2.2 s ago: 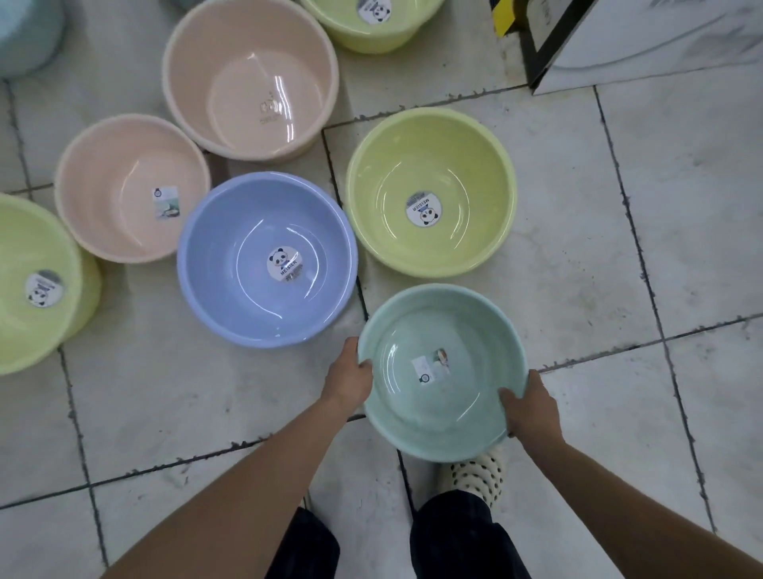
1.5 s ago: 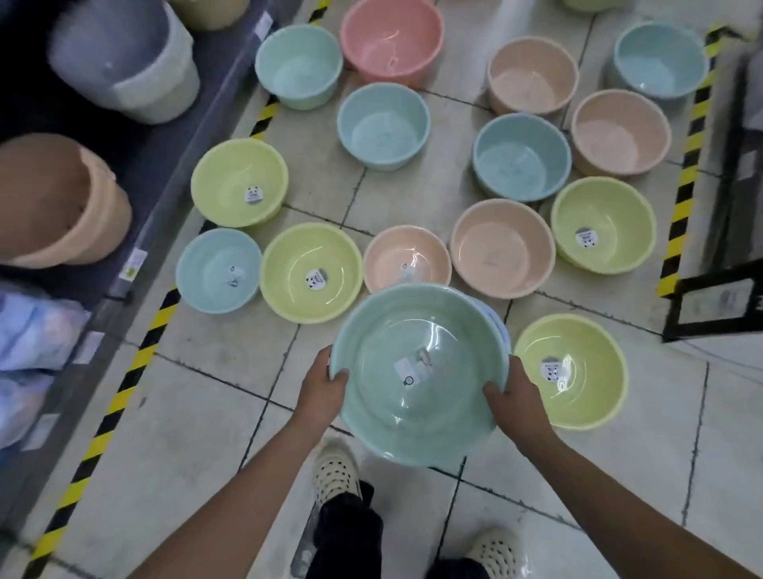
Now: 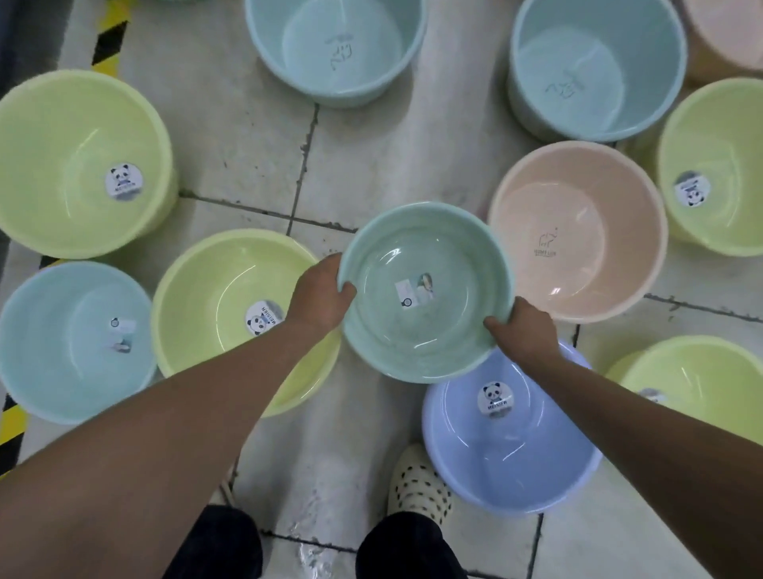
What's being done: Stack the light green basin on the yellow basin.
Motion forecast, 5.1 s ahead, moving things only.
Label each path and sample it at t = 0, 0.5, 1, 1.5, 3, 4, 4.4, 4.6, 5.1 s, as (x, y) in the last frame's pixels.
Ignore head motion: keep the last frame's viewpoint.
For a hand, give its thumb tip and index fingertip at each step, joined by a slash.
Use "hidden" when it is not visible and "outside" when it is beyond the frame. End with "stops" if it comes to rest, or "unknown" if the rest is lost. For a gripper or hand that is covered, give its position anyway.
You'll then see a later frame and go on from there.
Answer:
light green basin: (426, 291) (428, 292) (395, 259) (7, 363) (4, 361) outside outside (9, 119) (64, 158)
left hand: (346, 283)/(348, 264) (348, 280)/(346, 266) (294, 252)/(287, 239) outside outside outside outside outside outside
right hand: (488, 316)/(502, 309) (489, 319)/(489, 294) (491, 271)/(496, 240) (114, 323)/(130, 297) (93, 315)/(108, 314) outside (75, 124)/(85, 96) (99, 131)/(99, 107) (131, 158)/(126, 119)

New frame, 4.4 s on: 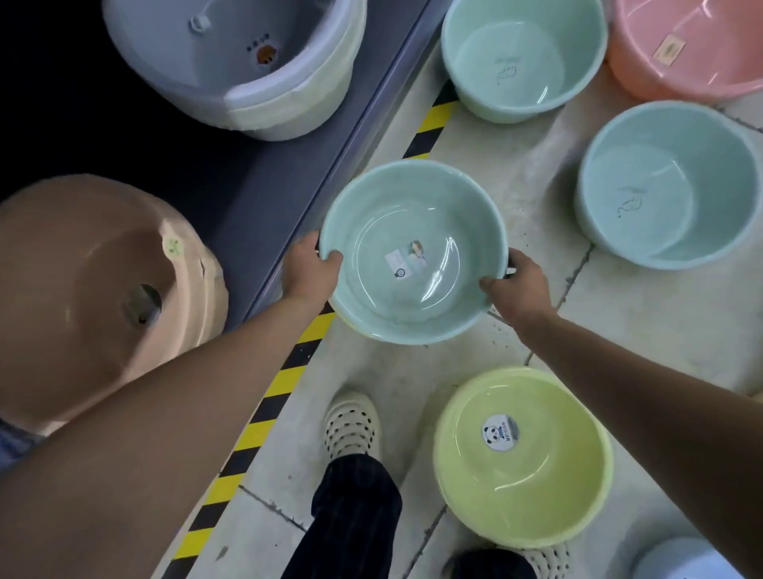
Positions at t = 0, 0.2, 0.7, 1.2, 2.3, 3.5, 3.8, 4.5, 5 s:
light green basin: (414, 252) (409, 246) (404, 262) (400, 265) (631, 493) (537, 467) (647, 540) outside outside
yellow basin with panda sticker: (399, 257) (399, 257) (399, 257) (401, 269) (612, 486) (528, 464) (628, 527) outside outside
left hand: (334, 256)/(333, 253) (336, 248)/(336, 247) (343, 268)/(335, 250) (342, 269)/(330, 254) (561, 422)/(546, 381) (499, 414)/(505, 372) (613, 466)/(624, 413) outside outside
right hand: (485, 283)/(488, 253) (477, 275)/(475, 249) (465, 283)/(467, 246) (457, 281)/(473, 257) outside (567, 540)/(592, 536) outside outside outside

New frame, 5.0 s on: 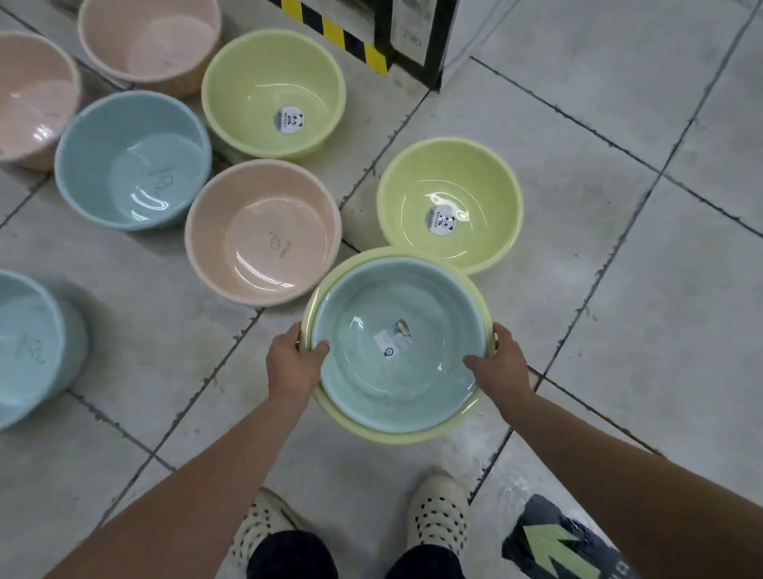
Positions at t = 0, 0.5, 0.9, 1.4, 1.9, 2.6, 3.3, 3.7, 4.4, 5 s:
light green basin: (399, 344) (398, 353) (410, 345) (499, 213) (486, 124) (462, 190) (416, 88) outside (249, 46) (291, 71)
yellow basin with panda sticker: (397, 346) (396, 354) (407, 351) (492, 231) (483, 129) (458, 191) (415, 96) outside (250, 52) (292, 77)
left hand: (325, 345)/(320, 339) (332, 353)/(333, 345) (338, 336)/(339, 323) (383, 191)/(378, 180) (404, 108)/(387, 106) (405, 183)/(388, 174) (339, 99)/(334, 75) outside (192, 68)/(182, 63) (242, 92)/(229, 86)
right hand: (466, 360)/(486, 327) (458, 370)/(471, 341) (474, 357)/(489, 329) (605, 222)/(611, 181) (561, 135)/(587, 116) (512, 195)/(525, 193) (483, 82)/(495, 64) outside (304, 29)/(308, 10) (336, 54)/(341, 34)

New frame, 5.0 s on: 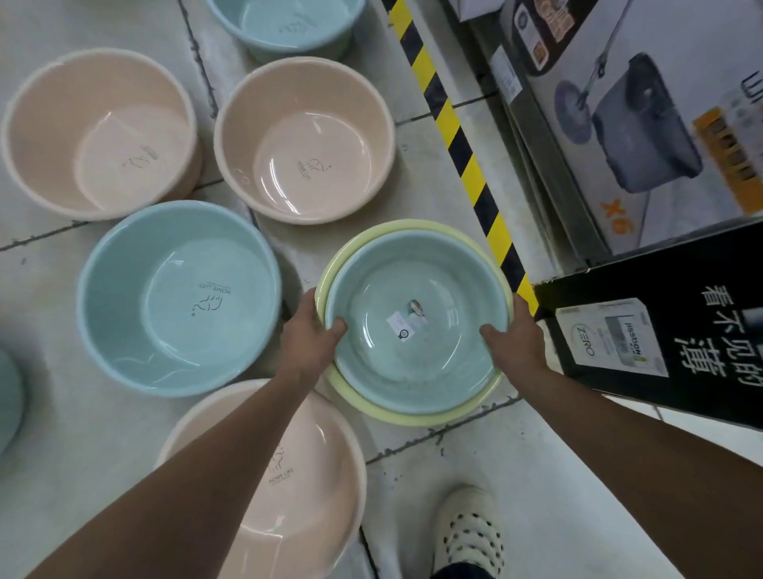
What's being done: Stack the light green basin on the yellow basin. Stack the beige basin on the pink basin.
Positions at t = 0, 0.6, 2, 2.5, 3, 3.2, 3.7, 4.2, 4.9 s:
beige basin with elephant print: (268, 484) (268, 484) (180, 554) outside (81, 275) (120, 268) (165, 300) (140, 297) outside
left hand: (342, 321)/(334, 295) (307, 306)/(283, 295) outside/(41, 551) outside outside outside (60, 315)/(74, 301) (26, 316)/(33, 302) outside
right hand: (483, 326)/(505, 297) (443, 323)/(472, 281) (298, 491)/(320, 458) (141, 410)/(181, 357) (224, 238)/(250, 213) (240, 245)/(259, 220) (259, 285)/(272, 266) (242, 272)/(260, 246) outside

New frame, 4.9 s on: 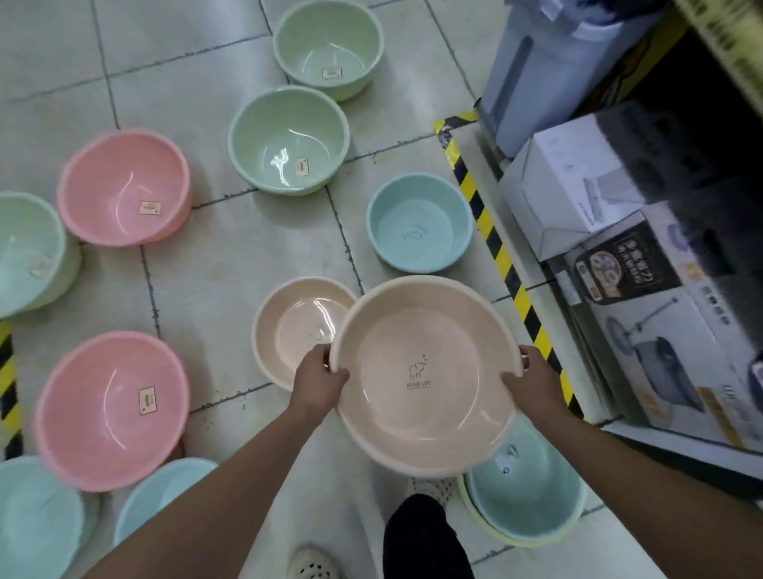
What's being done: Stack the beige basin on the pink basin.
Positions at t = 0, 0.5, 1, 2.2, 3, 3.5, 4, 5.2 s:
beige basin with elephant print: (426, 376) (448, 335) (443, 341) (305, 320) (303, 338) (313, 289) (396, 205) (416, 224)
left hand: (341, 374)/(342, 353) (385, 329)/(383, 317) (389, 334)/(394, 322) (248, 331)/(247, 331) (248, 340)/(251, 336) (244, 284)/(245, 256) (328, 201)/(335, 189) (368, 218)/(367, 203)
right hand: (504, 375)/(512, 352) (509, 342)/(515, 336) (491, 350)/(497, 348) (363, 303)/(364, 286) (353, 329)/(360, 313) (382, 283)/(389, 265) (455, 212)/(463, 199) (461, 231)/(466, 220)

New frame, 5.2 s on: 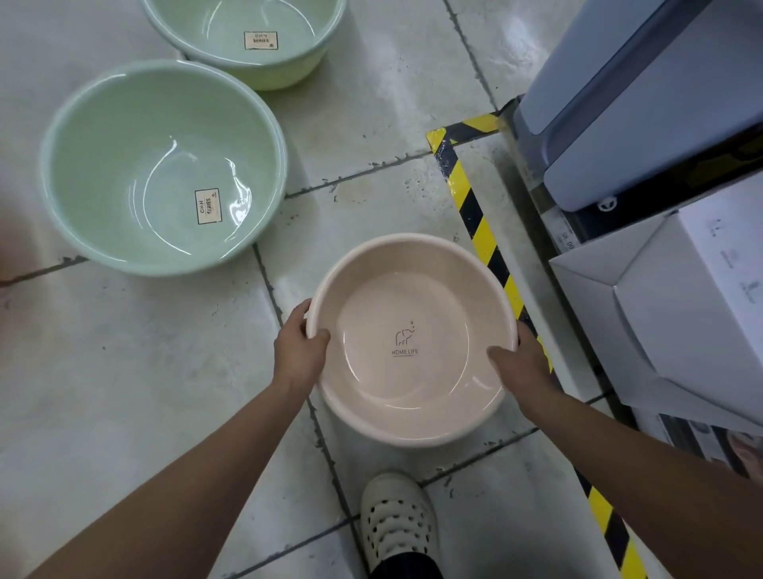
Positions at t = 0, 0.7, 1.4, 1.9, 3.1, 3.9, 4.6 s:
beige basin with elephant print: (411, 339) outside outside outside outside outside outside
left hand: (322, 333)/(320, 299) outside outside outside outside outside outside
right hand: (492, 352)/(496, 326) (230, 477)/(197, 421) outside outside outside outside outside

